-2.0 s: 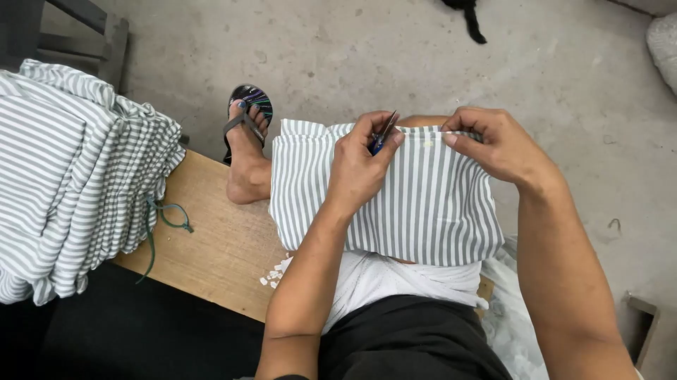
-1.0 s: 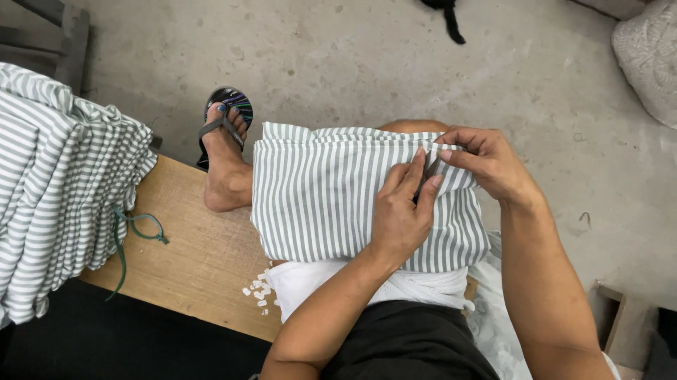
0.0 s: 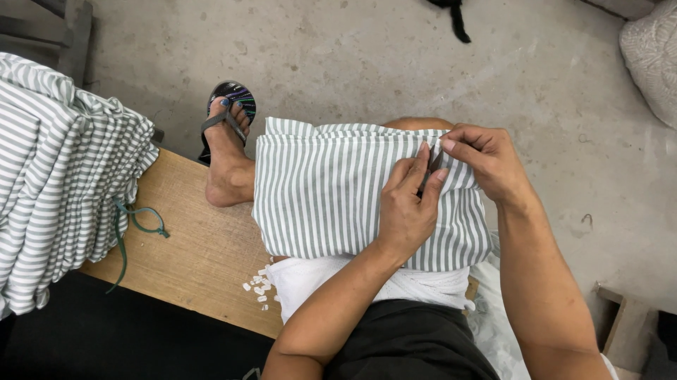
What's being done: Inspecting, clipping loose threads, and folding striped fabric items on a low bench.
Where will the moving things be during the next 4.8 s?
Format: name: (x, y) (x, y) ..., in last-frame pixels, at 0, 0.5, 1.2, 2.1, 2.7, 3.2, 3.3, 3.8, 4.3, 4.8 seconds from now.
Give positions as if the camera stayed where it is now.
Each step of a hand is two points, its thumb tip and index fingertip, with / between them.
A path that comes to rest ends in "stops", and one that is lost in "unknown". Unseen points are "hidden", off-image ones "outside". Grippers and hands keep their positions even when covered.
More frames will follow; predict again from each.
folded grey-and-white striped fabric: (370, 195) (370, 195) (366, 195) (372, 197) (369, 196) (369, 196) (369, 195) (370, 200) (396, 199) (399, 199)
small dark thread snips: (428, 174) (430, 173) (405, 184) (388, 132) (420, 188) (413, 176) (411, 174) (404, 161) (406, 155) (373, 155)
left hand: (441, 174)/(426, 145) (444, 173)/(427, 143) (439, 178)/(411, 148) (398, 128)/(397, 132) (436, 175)/(425, 156) (432, 168)/(429, 152) (429, 165)/(426, 150) (422, 157)/(415, 137) (423, 141)/(423, 135) (385, 140)/(382, 140)
right hand: (441, 144)/(437, 148) (438, 144)/(431, 151) (443, 151)/(437, 148) (442, 146)/(437, 149) (442, 146)/(435, 152) (440, 148)/(433, 152) (440, 147)/(432, 150) (420, 133)/(408, 142) (422, 128)/(408, 132) (425, 135)/(407, 141)

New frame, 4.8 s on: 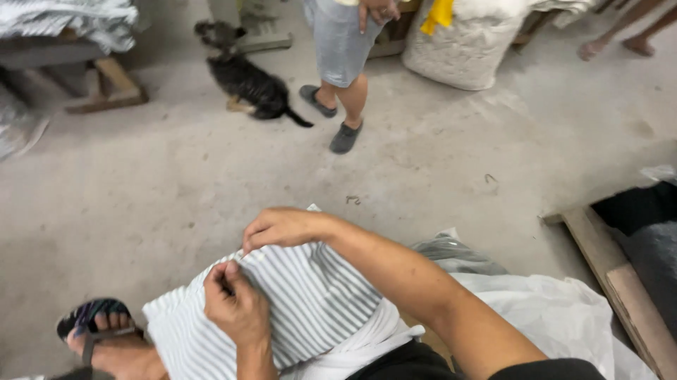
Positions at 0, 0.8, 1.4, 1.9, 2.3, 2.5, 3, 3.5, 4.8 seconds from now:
folded grey-and-white striped fabric: (270, 301) (252, 317) (253, 318) (251, 320) (251, 318) (252, 317) (256, 313) (260, 307) (256, 311)
small dark thread snips: (227, 283) (246, 280) (225, 262) (233, 279) (241, 294) (244, 289) (230, 275) (263, 303) (259, 307)
left hand: (228, 267)/(229, 267) (259, 262)/(239, 255) (240, 249)/(238, 251) (203, 273)/(174, 275) (250, 278)/(233, 269) (249, 274)/(236, 265) (253, 269)/(231, 245) (250, 296)/(255, 286) (266, 290)/(281, 303)
right hand: (250, 245)/(246, 256) (249, 241)/(248, 254) (248, 265)/(235, 253) (237, 259)/(234, 254) (237, 257)/(240, 254) (238, 258)/(241, 256) (251, 224)/(239, 217) (299, 262)/(295, 264) (279, 278)/(279, 279)

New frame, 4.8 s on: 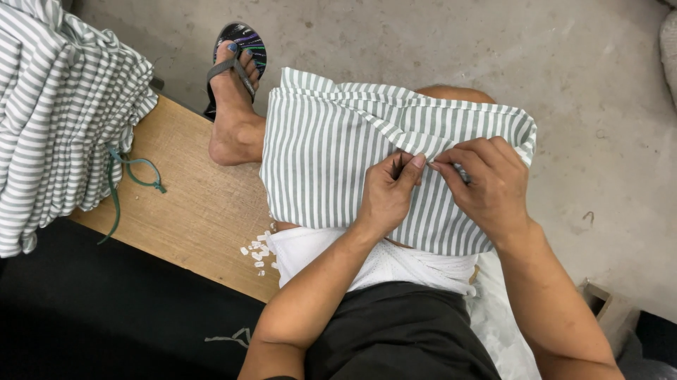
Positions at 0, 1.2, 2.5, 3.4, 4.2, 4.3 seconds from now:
small dark thread snips: (398, 166) (400, 178) (387, 180) (390, 181) (388, 178) (383, 184)
left hand: (419, 157)/(420, 180) (427, 164)/(428, 180) (421, 167)/(414, 176) (418, 169)/(413, 180) (414, 169)/(409, 167) (408, 176)/(391, 154)
right hand: (440, 156)/(442, 158) (439, 159)/(444, 159) (431, 170)/(433, 169) (430, 162)/(435, 164) (443, 153)/(441, 160) (440, 157)/(439, 160)

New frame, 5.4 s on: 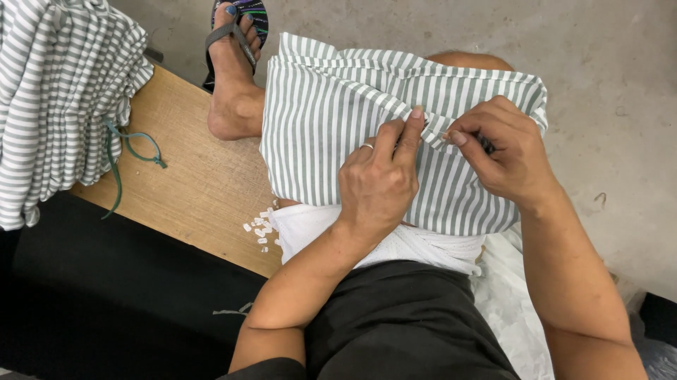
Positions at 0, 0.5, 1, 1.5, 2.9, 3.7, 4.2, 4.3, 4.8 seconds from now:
folded grey-and-white striped fabric: (400, 139) (396, 138) (395, 140) (390, 139) (395, 145) (399, 153) stops
small dark thread snips: hidden (388, 147) (398, 114) (401, 142) (431, 133) (441, 126) (427, 98) (428, 91) (404, 75)
left hand: (411, 137)/(419, 112) (410, 134)/(396, 105) (416, 95)/(416, 71) (384, 112)/(424, 98) (458, 123)/(449, 124) (455, 126)/(449, 113) (442, 94)/(436, 62) (438, 91)/(432, 80) (423, 74)/(415, 76)
right hand: (451, 128)/(448, 136) (564, 100)/(540, 109) (491, 72)/(485, 50) (448, 115)/(439, 78) (466, 84)/(463, 89) (499, 67)/(494, 76) (498, 82)/(484, 64) (495, 81)/(483, 65) (489, 80)/(474, 65)

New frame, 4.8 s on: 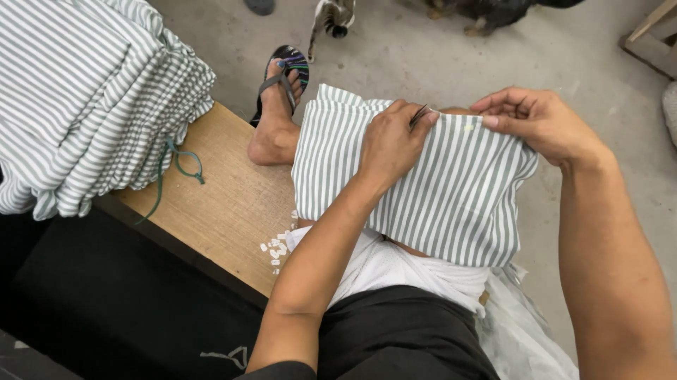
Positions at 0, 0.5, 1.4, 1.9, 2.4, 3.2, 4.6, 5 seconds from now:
folded grey-and-white striped fabric: (410, 179) (411, 182) (427, 174) (427, 183) (561, 196) (438, 201) hidden hidden
small dark thread snips: (419, 115) (419, 113) hidden hidden (474, 254) hidden hidden hidden
left hand: (434, 113)/(428, 118) (432, 111)/(421, 131) (327, 185)/(313, 166) (319, 185)/(328, 176) (555, 294)/(559, 242) (476, 336)/(412, 239) outside outside
right hand: (484, 123)/(472, 112) (471, 111)/(461, 91) (507, 188)/(522, 191) (531, 185)/(577, 163) (515, 210)/(487, 178) (445, 185)/(406, 163) (268, 124)/(290, 157) (255, 131)/(262, 161)

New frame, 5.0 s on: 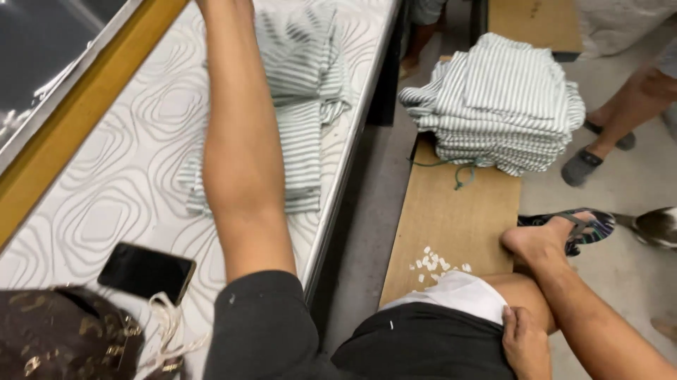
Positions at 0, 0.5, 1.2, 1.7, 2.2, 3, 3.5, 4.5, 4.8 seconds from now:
small dark thread snips: hidden hidden hidden hidden (444, 96) (457, 105) (466, 112) hidden hidden
left hand: (257, 63)/(253, 58) (219, 47)/(208, 56) (481, 72)/(463, 77) (459, 98)/(432, 107) (458, 103)/(435, 96) (439, 111)/(425, 119) (464, 116)/(469, 103) (473, 112)/(488, 100) (494, 86)/(506, 78)
right hand: (596, 211)/(540, 225) (605, 208)/(546, 213) (516, 325)/(514, 344) (491, 328)/(502, 343) unknown

